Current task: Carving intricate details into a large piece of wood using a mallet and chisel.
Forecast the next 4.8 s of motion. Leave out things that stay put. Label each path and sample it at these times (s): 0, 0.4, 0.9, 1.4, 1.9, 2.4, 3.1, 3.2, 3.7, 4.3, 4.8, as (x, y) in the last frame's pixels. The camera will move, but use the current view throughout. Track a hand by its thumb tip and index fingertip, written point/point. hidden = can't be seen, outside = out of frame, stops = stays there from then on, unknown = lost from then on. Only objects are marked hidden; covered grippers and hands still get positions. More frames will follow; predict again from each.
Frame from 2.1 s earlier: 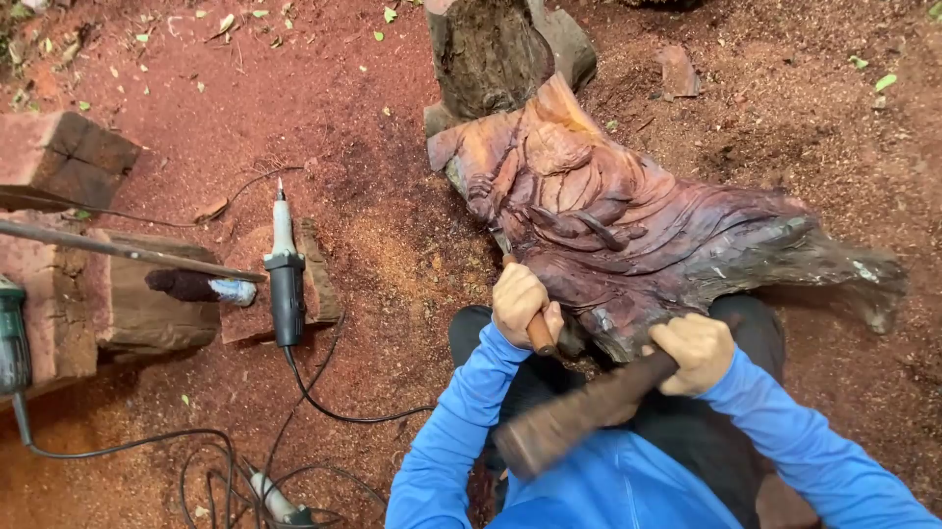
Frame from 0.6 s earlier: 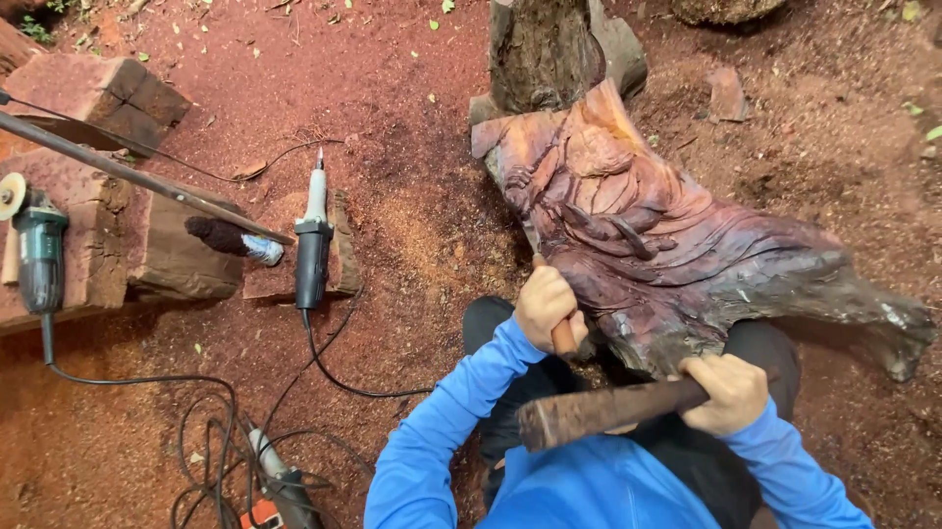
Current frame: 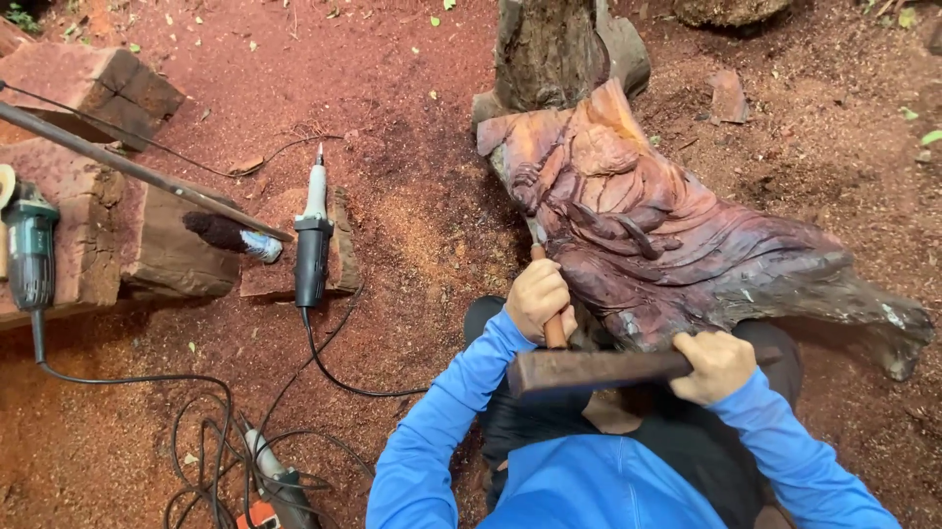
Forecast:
wooden-handled chisel: (545, 291) (409, 242) (557, 287) (539, 282) (425, 295) (507, 369) (710, 270) (734, 231) (692, 174) (694, 152) (674, 155)
wooden mallet: (618, 369) (656, 389) (674, 442) (605, 351) (667, 370) (759, 405) outside outside outside (907, 105) (837, 112)
left hand: (578, 300)/(563, 304) (409, 249)/(401, 253) (614, 316)/(587, 317) (574, 278)/(562, 292) (439, 278)/(441, 291) (520, 368)/(504, 371) (774, 288)/(776, 253) (799, 227)/(802, 196) (759, 163)/(747, 123) (742, 129)/(725, 100) (708, 131)/(695, 107)
right hand: (674, 364)/(678, 349) (702, 410)/(706, 386) (696, 413)/(711, 406) (667, 366)/(675, 347) (718, 406)/(728, 385) (748, 464)/(755, 464) (874, 424)/(887, 372) (872, 371)/(918, 337) (916, 250)/outside (911, 187)/(930, 160) (878, 177)/(910, 153)

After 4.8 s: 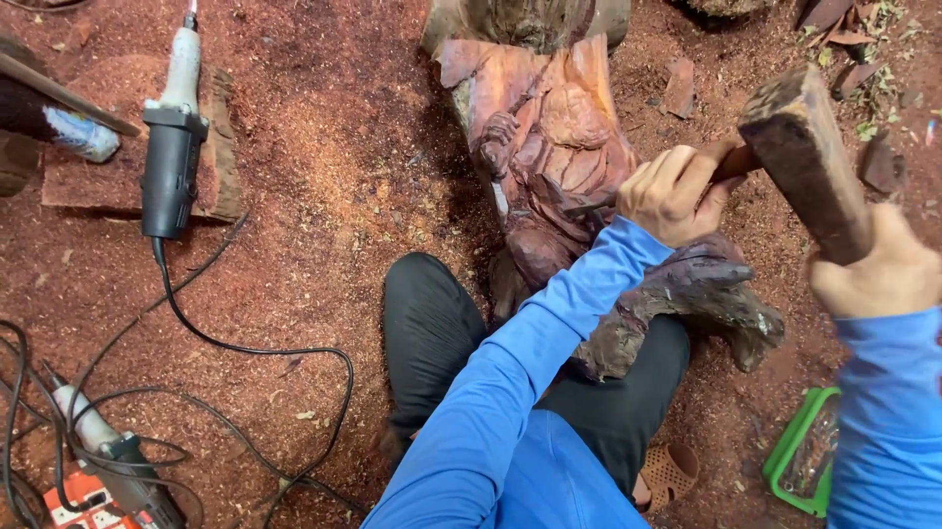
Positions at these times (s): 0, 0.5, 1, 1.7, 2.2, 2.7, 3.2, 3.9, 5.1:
wooden-handled chisel: (680, 179) (678, 190) (668, 200) (669, 232) (675, 215) (681, 182) (674, 209) (664, 205) (671, 189)
wooden mallet: (817, 179) (896, 188) (898, 182) (818, 222) (904, 248) (909, 201) (824, 219) (783, 227) (807, 179)
left hand: (723, 166)/(722, 137) (720, 182)/(710, 150) (706, 195)/(697, 166) (717, 208)/(707, 177) (729, 208)/(737, 182) (732, 169)/(717, 136) (725, 206)/(711, 183) (714, 195)/(704, 168) (732, 189)/(710, 162)
right hand: (829, 249)/(860, 236) (853, 242)/(867, 208) (857, 245)/(865, 215) (826, 281)/(863, 259) (825, 307)/(867, 276) (836, 241)/(858, 221) (817, 272)/(848, 265) (800, 299)/(824, 285) (840, 258)/(855, 229)

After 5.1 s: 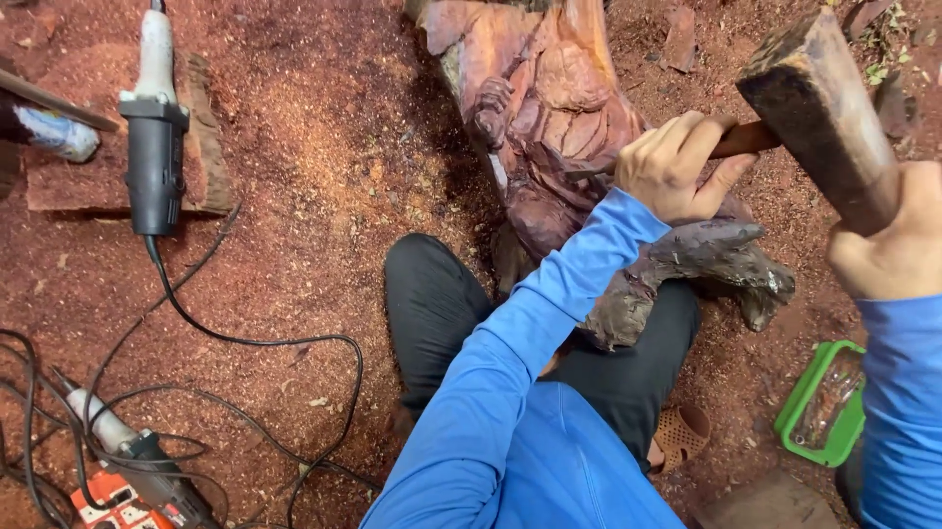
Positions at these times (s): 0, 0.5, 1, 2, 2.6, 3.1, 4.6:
wooden-handled chisel: (680, 154) (666, 148) (644, 158) (571, 148) (571, 173) (590, 203) (689, 252)
wooden mallet: (832, 135) (807, 142) (760, 144) (724, 256) (650, 394) (653, 391) (774, 351)
left hand: (747, 152)/(723, 123) (720, 141)/(696, 116) (698, 167)/(655, 176) (595, 141)/(579, 158) (569, 127)/(557, 151) (581, 188)/(567, 192) (734, 279)/(744, 249)
right hand: (865, 221)/(883, 188) (862, 209)/(881, 196) (818, 222)/(863, 184) (750, 308)/(771, 291) (626, 420)/(633, 421) (630, 420)/(635, 420) (718, 377)/(725, 360)

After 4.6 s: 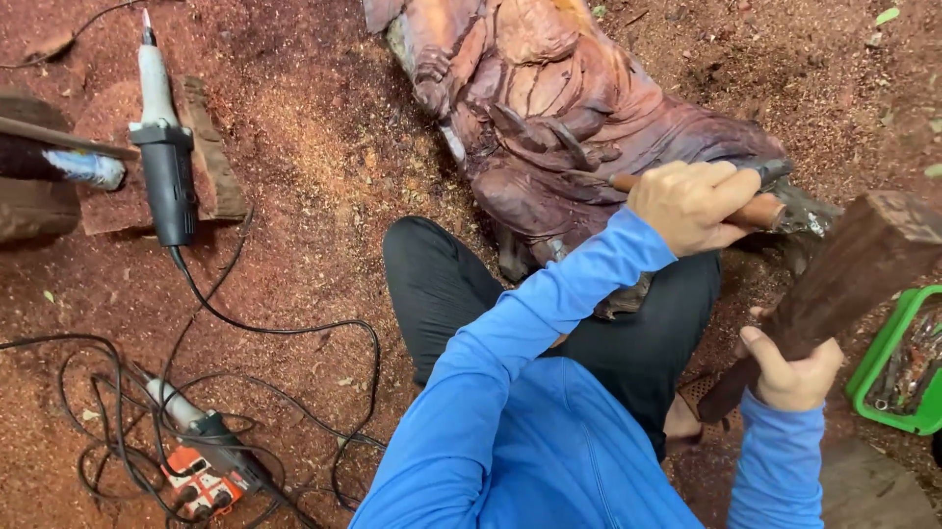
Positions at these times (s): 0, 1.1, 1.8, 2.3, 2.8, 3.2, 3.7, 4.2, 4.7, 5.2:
wooden-handled chisel: (680, 195) (661, 130) (649, 158) (637, 178) (653, 191) (647, 203) (656, 177) (655, 164) (636, 168) (663, 202)
wooden mallet: (827, 298) (821, 128) (904, 170) (778, 263) (888, 317) (786, 267) (878, 292) (887, 273) (897, 201) (894, 228)
left hand: (745, 219)/(744, 182) (725, 116)/(693, 109) (728, 142)/(696, 149) (724, 181)/(693, 193) (725, 186)/(694, 199) (717, 219)/(692, 219) (732, 161)/(707, 167) (725, 138)/(696, 150) (701, 142)/(678, 154) (731, 183)/(705, 190)
right hand: (754, 335)/(764, 314) (815, 222)/(857, 199) (845, 222)/(907, 179) (773, 274)/(810, 237) (804, 276)/(833, 252) (758, 287)/(809, 265) (787, 312)/(829, 294) (844, 247)/(909, 216) (820, 227)/(859, 199) (805, 248)/(845, 233)

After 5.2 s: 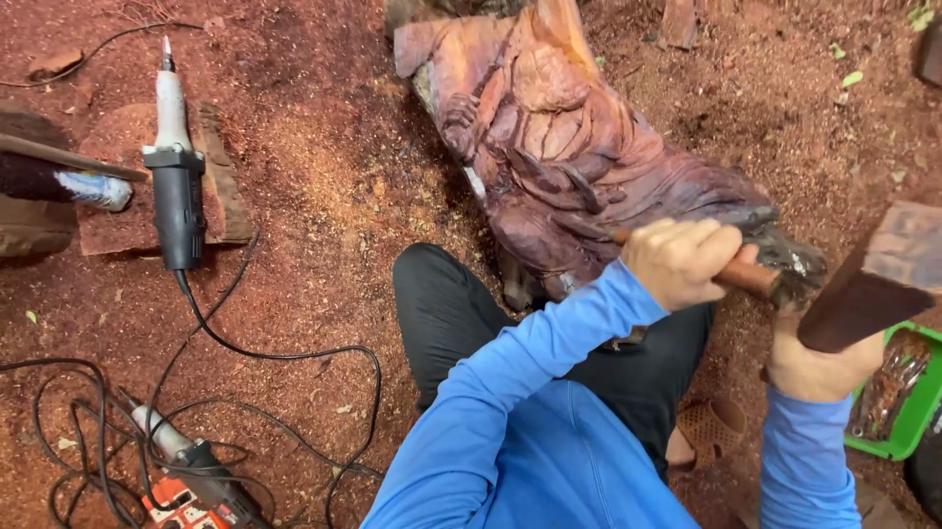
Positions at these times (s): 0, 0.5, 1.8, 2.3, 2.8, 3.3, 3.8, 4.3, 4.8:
wooden-handled chisel: (677, 254) (655, 204) (667, 206) (671, 189) (668, 209) (663, 264) (649, 257) (655, 245) (666, 250)
wooden mallet: (868, 289) (877, 337) (889, 332) (889, 219) (835, 215) (875, 361) (874, 380) (772, 303) (830, 342)
left hand: (741, 243)/(717, 247) (718, 172)/(681, 196) (739, 182)/(702, 199) (734, 159)/(702, 174) (728, 198)/(701, 202) (722, 260)/(694, 273) (721, 259)/(687, 270) (720, 239)/(689, 253) (723, 242)/(693, 257)
right hand: (791, 302)/(827, 291) (839, 311)/(920, 286) (822, 335)/(875, 306) (831, 252)/(871, 184) (810, 268)/(853, 243) (861, 331)/outside (796, 370)/(856, 349) (770, 322)/(806, 302) (761, 333)/(806, 315)

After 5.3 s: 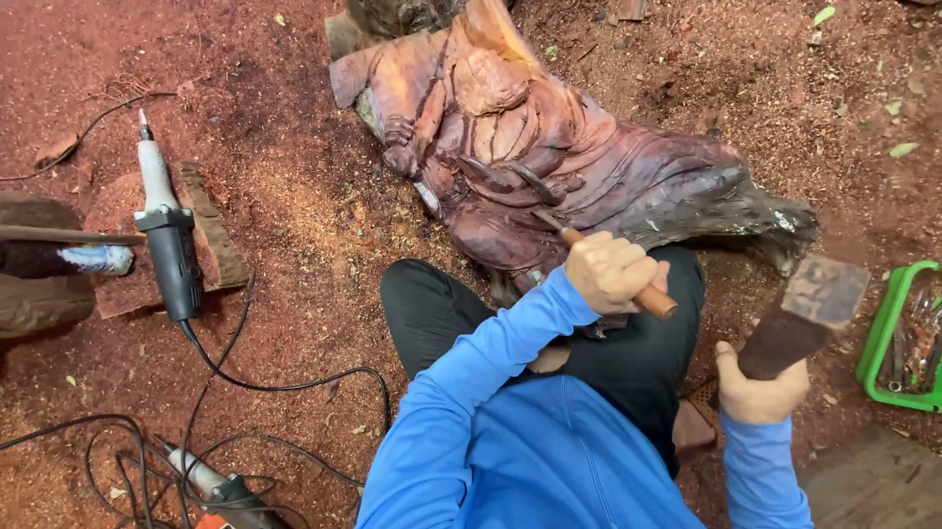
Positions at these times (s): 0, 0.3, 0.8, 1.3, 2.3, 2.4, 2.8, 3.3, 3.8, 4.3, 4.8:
wooden-handled chisel: (606, 264) (611, 249) (607, 229) (619, 242) (656, 274) (645, 256) (645, 245) (630, 249) (613, 250) (594, 263) (613, 287)
wooden mallet: (795, 326) (845, 336) (746, 245) (785, 270) (766, 340) (795, 338) (842, 384) (786, 294) (734, 254) (824, 344) (688, 312)
left hand: (662, 263)/(637, 278) (667, 241)/(643, 257) (670, 205)/(644, 221) (668, 229)/(649, 240) (705, 272)/(680, 285) (698, 248)/(678, 260) (702, 240)/(678, 248) (682, 253)/(664, 250) (662, 247)/(645, 251) (680, 301)/(653, 279) (657, 318)/(652, 310)
right hand: (729, 349)/(758, 329) (759, 345)/(816, 314) (741, 284)/(775, 263) (755, 305)/(772, 288) (692, 414)/(697, 413) (705, 414)/(712, 410) (729, 379)/(747, 383) (705, 335)/(713, 337) (696, 346)/(703, 339) (704, 374)/(719, 379) (655, 390)/(662, 391)

